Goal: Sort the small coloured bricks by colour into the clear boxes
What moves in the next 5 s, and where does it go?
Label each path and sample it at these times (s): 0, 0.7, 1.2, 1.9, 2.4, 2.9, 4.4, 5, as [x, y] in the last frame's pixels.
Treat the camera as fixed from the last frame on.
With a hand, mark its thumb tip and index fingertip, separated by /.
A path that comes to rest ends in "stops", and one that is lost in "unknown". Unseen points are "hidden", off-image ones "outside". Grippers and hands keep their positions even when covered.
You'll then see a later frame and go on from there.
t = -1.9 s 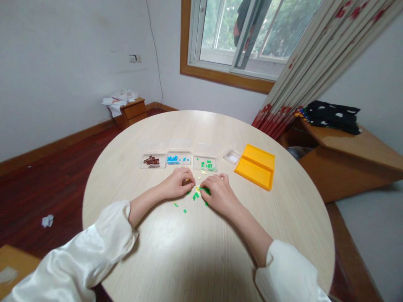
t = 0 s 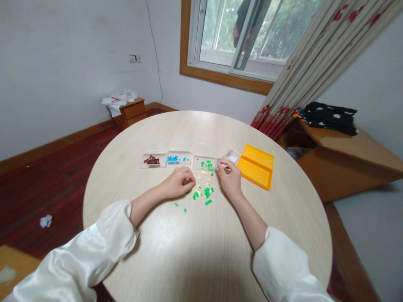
small green brick: hidden hidden [180, 189] [180, 189] [180, 189] [180, 189] [190, 184] [212, 168]
left hand: [194, 183]/[194, 187] [192, 180]/[192, 183] [188, 173]/[190, 176] [185, 178]/[180, 182] [179, 182]/[182, 185] [176, 188]/[182, 188] [194, 183]/[189, 178] [182, 198]/[184, 194]
right hand: [219, 164]/[217, 163] [219, 170]/[216, 170] [214, 179]/[213, 181] [219, 168]/[217, 170] [219, 182]/[216, 183] [220, 169]/[216, 167] [194, 185]/[191, 185] [214, 168]/[212, 167]

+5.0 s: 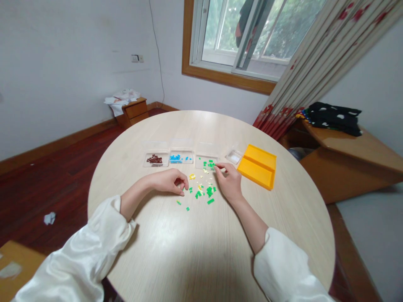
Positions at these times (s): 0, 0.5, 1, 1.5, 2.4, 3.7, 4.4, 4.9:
small green brick: [191, 190] [191, 190] [191, 190] [190, 191] hidden [192, 182] [193, 179] hidden
left hand: [184, 197]/[186, 193] [184, 194]/[184, 193] [181, 191]/[187, 192] [184, 190]/[185, 190] [184, 186]/[186, 188] [193, 184]/[198, 182] [191, 181]/[199, 177] [193, 184]/[204, 176]
right hand: [216, 167]/[214, 167] [217, 167]/[213, 163] [194, 192]/[189, 188] [190, 193]/[189, 192] [189, 193]/[187, 189] [198, 180]/[193, 180] [194, 182]/[189, 176] [198, 181]/[192, 181]

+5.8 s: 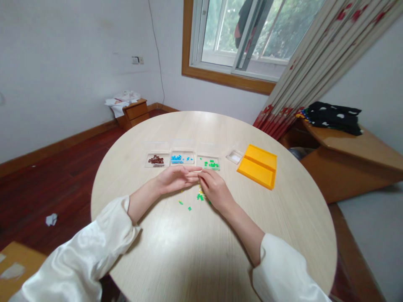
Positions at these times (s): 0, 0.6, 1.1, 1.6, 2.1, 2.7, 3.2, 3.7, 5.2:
left hand: [189, 175]/[200, 170] [191, 167]/[192, 164] [190, 162]/[187, 164] [189, 162]/[184, 169] [192, 173]/[193, 175] [196, 180]/[198, 181] [206, 187]/[204, 188] [202, 187]/[204, 191] [211, 185]/[207, 182]
right hand: [201, 178]/[194, 179] [218, 165]/[214, 165] [223, 165]/[215, 156] [222, 172]/[215, 169] [215, 184]/[212, 186] [215, 186]/[214, 189] [221, 182]/[220, 185] [220, 180]/[215, 177] [211, 185]/[208, 182]

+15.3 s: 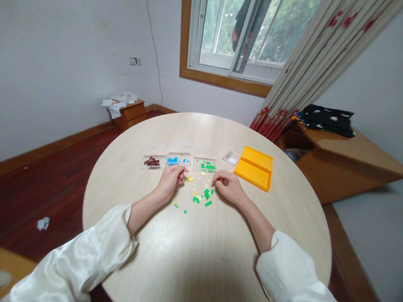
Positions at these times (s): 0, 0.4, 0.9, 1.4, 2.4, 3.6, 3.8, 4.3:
small green brick: [212, 192] [212, 192] [212, 193] [212, 194] [219, 173] hidden hidden hidden
small green brick: hidden hidden hidden hidden [216, 192] [216, 192] [216, 192] [217, 177]
left hand: [186, 168]/[186, 173] [199, 186]/[201, 187] [201, 193]/[209, 193] [201, 194]/[204, 193] [199, 194]/[203, 195] [200, 190]/[201, 193] [198, 189]/[200, 192] [195, 183]/[197, 184]
right hand: [219, 183]/[213, 185] [215, 194]/[211, 191] [213, 195]/[211, 194] [214, 195]/[211, 194] [220, 174]/[220, 175] [215, 187]/[213, 185] [216, 194]/[213, 191] [217, 180]/[216, 179]

